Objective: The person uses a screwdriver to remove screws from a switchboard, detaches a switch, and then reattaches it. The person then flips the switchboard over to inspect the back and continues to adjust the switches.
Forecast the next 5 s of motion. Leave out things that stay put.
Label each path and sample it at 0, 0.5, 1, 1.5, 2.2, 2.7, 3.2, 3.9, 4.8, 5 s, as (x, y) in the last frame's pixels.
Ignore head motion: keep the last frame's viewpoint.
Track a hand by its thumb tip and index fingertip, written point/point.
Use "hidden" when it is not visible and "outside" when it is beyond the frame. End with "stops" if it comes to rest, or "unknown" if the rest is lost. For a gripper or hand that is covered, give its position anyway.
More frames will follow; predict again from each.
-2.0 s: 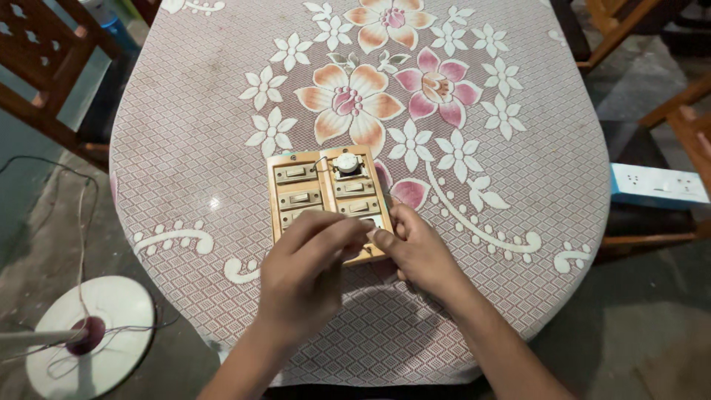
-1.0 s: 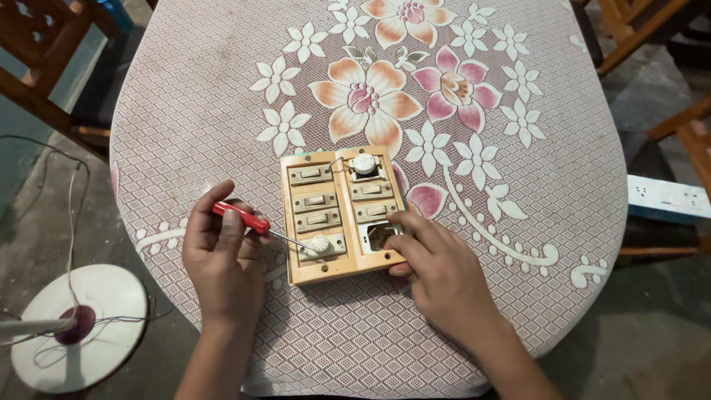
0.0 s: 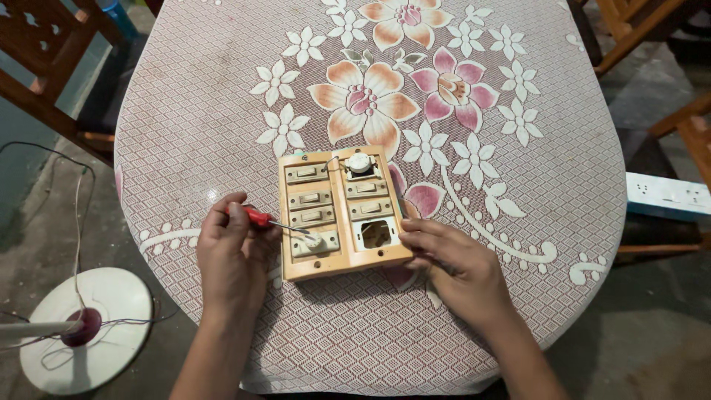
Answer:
tan switchboard with switches and knobs: (342, 212) (335, 201) (322, 192) (323, 169) (321, 179) (325, 185) (325, 187) (326, 191) (344, 205) (345, 208)
red-handled screwdriver: (265, 220) (250, 213) (232, 201) (225, 222) (235, 187) hidden hidden hidden hidden hidden
left hand: (232, 204)/(243, 197) (222, 203)/(238, 194) (198, 202)/(207, 182) (203, 207)/(198, 176) (282, 202)/(262, 143) (285, 214)/(263, 161) (291, 217)/(266, 166) (300, 238)/(273, 178) (306, 272)/(268, 201) (301, 278)/(269, 207)
right hand: (415, 264)/(402, 236) (414, 230)/(397, 210) (416, 193)/(395, 176) (406, 163)/(402, 151) (375, 217)/(390, 157) (356, 235)/(374, 164) (358, 236)/(377, 172) (368, 235)/(377, 179) (394, 254)/(417, 206) (396, 264)/(418, 215)

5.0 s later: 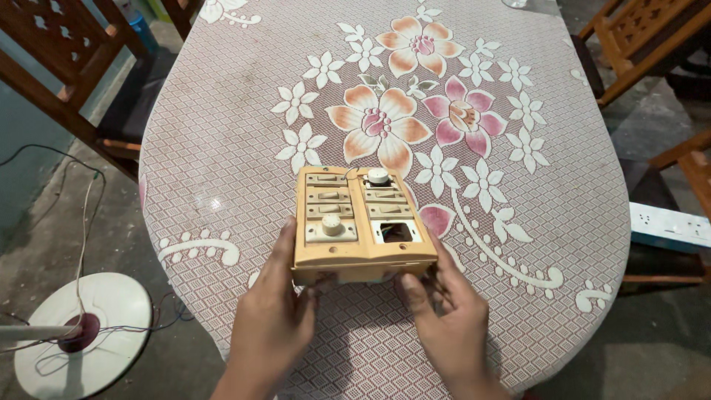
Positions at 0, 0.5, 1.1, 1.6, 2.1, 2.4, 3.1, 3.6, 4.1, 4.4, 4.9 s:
tan switchboard with switches and knobs: (360, 223) (357, 235) (353, 236) (368, 236) (369, 233) (367, 236) (371, 238) (372, 234) (368, 230) (367, 230) (345, 223)
red-handled screwdriver: hidden hidden (274, 304) hidden hidden hidden hidden hidden hidden hidden (260, 298)
left hand: (313, 289)/(288, 218) (322, 311)/(299, 243) (318, 306)/(295, 251) (306, 319)/(309, 265) (316, 304)/(307, 241) (305, 307)/(312, 241) (305, 302)/(314, 256) (312, 310)/(317, 252) (330, 308)/(313, 254) (335, 313)/(313, 255) (294, 287)/(282, 246)
right hand: (407, 280)/(429, 233) (403, 306)/(425, 260) (403, 306)/(421, 270) (414, 290)/(439, 256) (424, 289)/(443, 245) (420, 291)/(439, 248) (436, 295)/(447, 259) (423, 287)/(441, 247) (427, 281)/(439, 241) (428, 275)/(441, 241) (397, 291)/(427, 229)

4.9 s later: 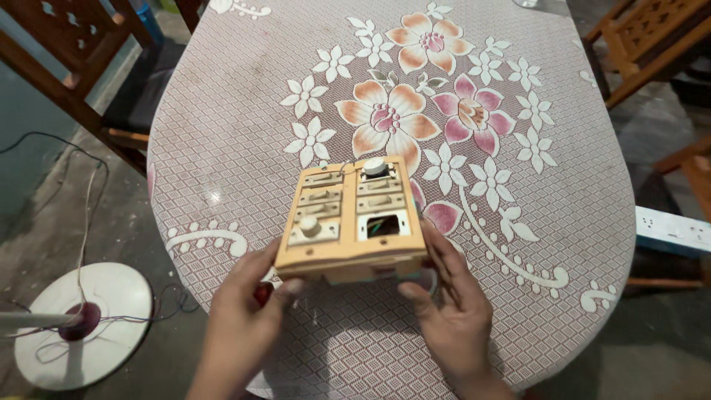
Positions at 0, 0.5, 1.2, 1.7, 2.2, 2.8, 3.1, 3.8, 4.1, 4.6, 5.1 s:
tan switchboard with switches and knobs: (350, 220) (328, 195) (295, 167) (294, 178) (367, 221) (374, 225) (376, 224) (375, 224) (375, 224) (376, 225) (374, 216)
red-handled screwdriver: (263, 293) (235, 246) hidden hidden hidden (280, 293) (279, 246) (292, 221) (305, 216) (334, 204) (414, 231)
left hand: (298, 283)/(286, 243) (264, 218)/(245, 181) (200, 186)/(223, 176) (206, 209)/(223, 201) (331, 294)/(303, 262) (311, 301)/(306, 240) (297, 245)/(279, 202) (300, 217)/(294, 182) (299, 226)/(301, 187) (345, 215)/(340, 198) (423, 241)/(421, 217)
right hand: (401, 288)/(432, 228) (398, 241)/(421, 184) (297, 273)/(305, 198) (306, 279)/(305, 215) (444, 250)/(442, 222) (437, 251)/(434, 229) (436, 249)/(434, 225) (430, 247)/(434, 225) (428, 252)/(436, 220) (410, 277)/(439, 212) (431, 282)/(432, 213)

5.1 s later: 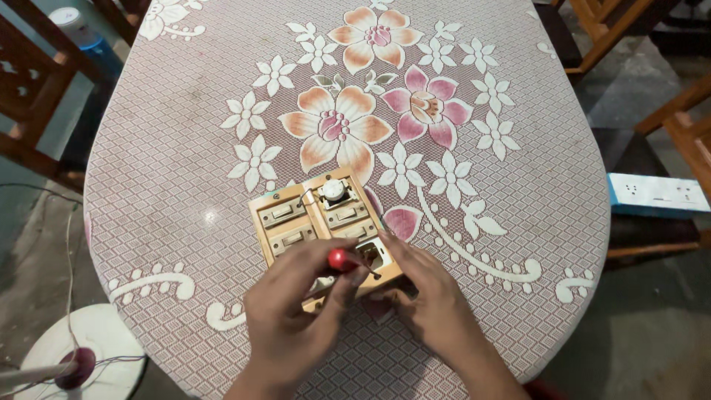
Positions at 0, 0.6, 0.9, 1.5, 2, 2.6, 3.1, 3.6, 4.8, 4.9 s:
red-handled screwdriver: (345, 261) (365, 251) (372, 257) (378, 256) (383, 255) (393, 256) (397, 253) (393, 257) (381, 255) (381, 259)
left hand: (357, 270)/(351, 245) (362, 270)/(373, 228) (365, 268)/(382, 223) (387, 292)/(387, 235) (378, 282)/(374, 235) (393, 312)/(382, 232) (396, 278)/(380, 228) (389, 279)/(384, 229) (379, 277)/(365, 234) (383, 282)/(369, 235)
right hand: (394, 298)/(382, 228) (394, 292)/(386, 227) (394, 293)/(388, 233) (402, 268)/(391, 226) (380, 282)/(379, 245) (381, 267)/(401, 256) (393, 280)/(382, 239) (376, 270)/(387, 245) (374, 284)/(376, 236) (376, 288)/(379, 245)

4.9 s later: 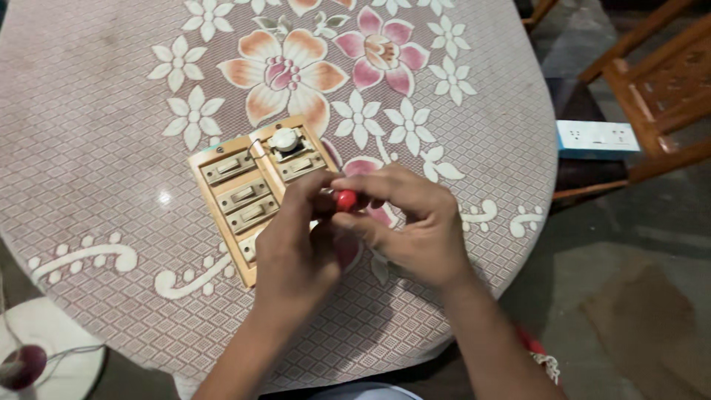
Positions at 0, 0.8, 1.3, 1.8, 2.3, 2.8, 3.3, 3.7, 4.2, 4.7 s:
tan switchboard with switches and knobs: (272, 199) (272, 199) (272, 199) (272, 199) (272, 199) (272, 199) (272, 199) (286, 199) (319, 204) (318, 201)
red-handled screwdriver: (345, 201) (356, 217) (352, 211) (358, 202) (339, 193) (167, 186) (185, 192) (184, 201) (183, 214) (183, 214)
left hand: (349, 227)/(331, 176) (357, 235)/(347, 186) (345, 231)/(348, 184) (348, 229)/(351, 183) (338, 218)/(336, 168) (181, 196)/(145, 160) (182, 181)/(171, 156) (224, 172)/(209, 144) (278, 247)/(241, 205) (276, 245)/(243, 207)
right hand: (342, 231)/(342, 185) (332, 245)/(335, 200) (340, 231)/(347, 202) (345, 231)/(342, 182) (361, 237)/(353, 164) (337, 223)/(361, 176) (334, 252)/(392, 206) (331, 265)/(382, 202) (355, 176)/(386, 131) (353, 185)/(382, 138)

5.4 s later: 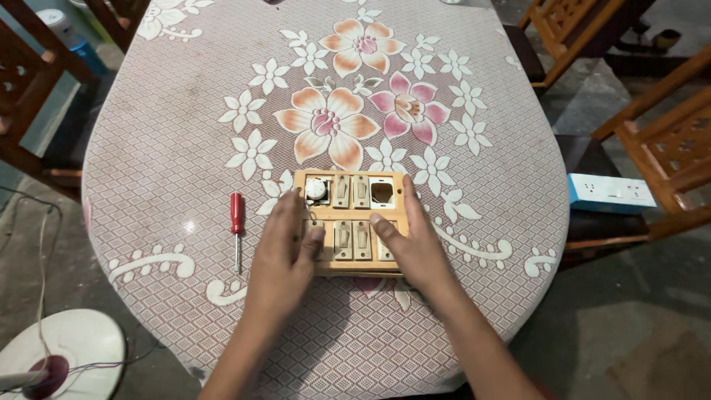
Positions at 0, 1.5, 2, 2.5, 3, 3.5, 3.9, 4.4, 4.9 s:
tan switchboard with switches and knobs: (350, 222) (346, 220) (349, 223) (340, 223) (335, 218) (337, 213) stops
red-handled screwdriver: (238, 228) (270, 247) (271, 245) (296, 208) (306, 204) (311, 214) (319, 220) (288, 222) (289, 231)
left hand: (320, 228)/(294, 191) (287, 243)/(282, 250) (290, 244)/(286, 248) (302, 226)/(311, 201) (306, 216)/(305, 203) (304, 227)/(298, 210) (333, 258)/(301, 222) (291, 233)/(292, 219) (292, 236)/(297, 218)
right hand: (371, 216)/(409, 175) (367, 281)/(420, 197) (372, 284)/(421, 194) (326, 226)/(325, 211) (320, 241)/(323, 214) (321, 264)/(328, 214) (333, 256)/(329, 217) (322, 263)/(323, 217) (322, 264)/(325, 216)

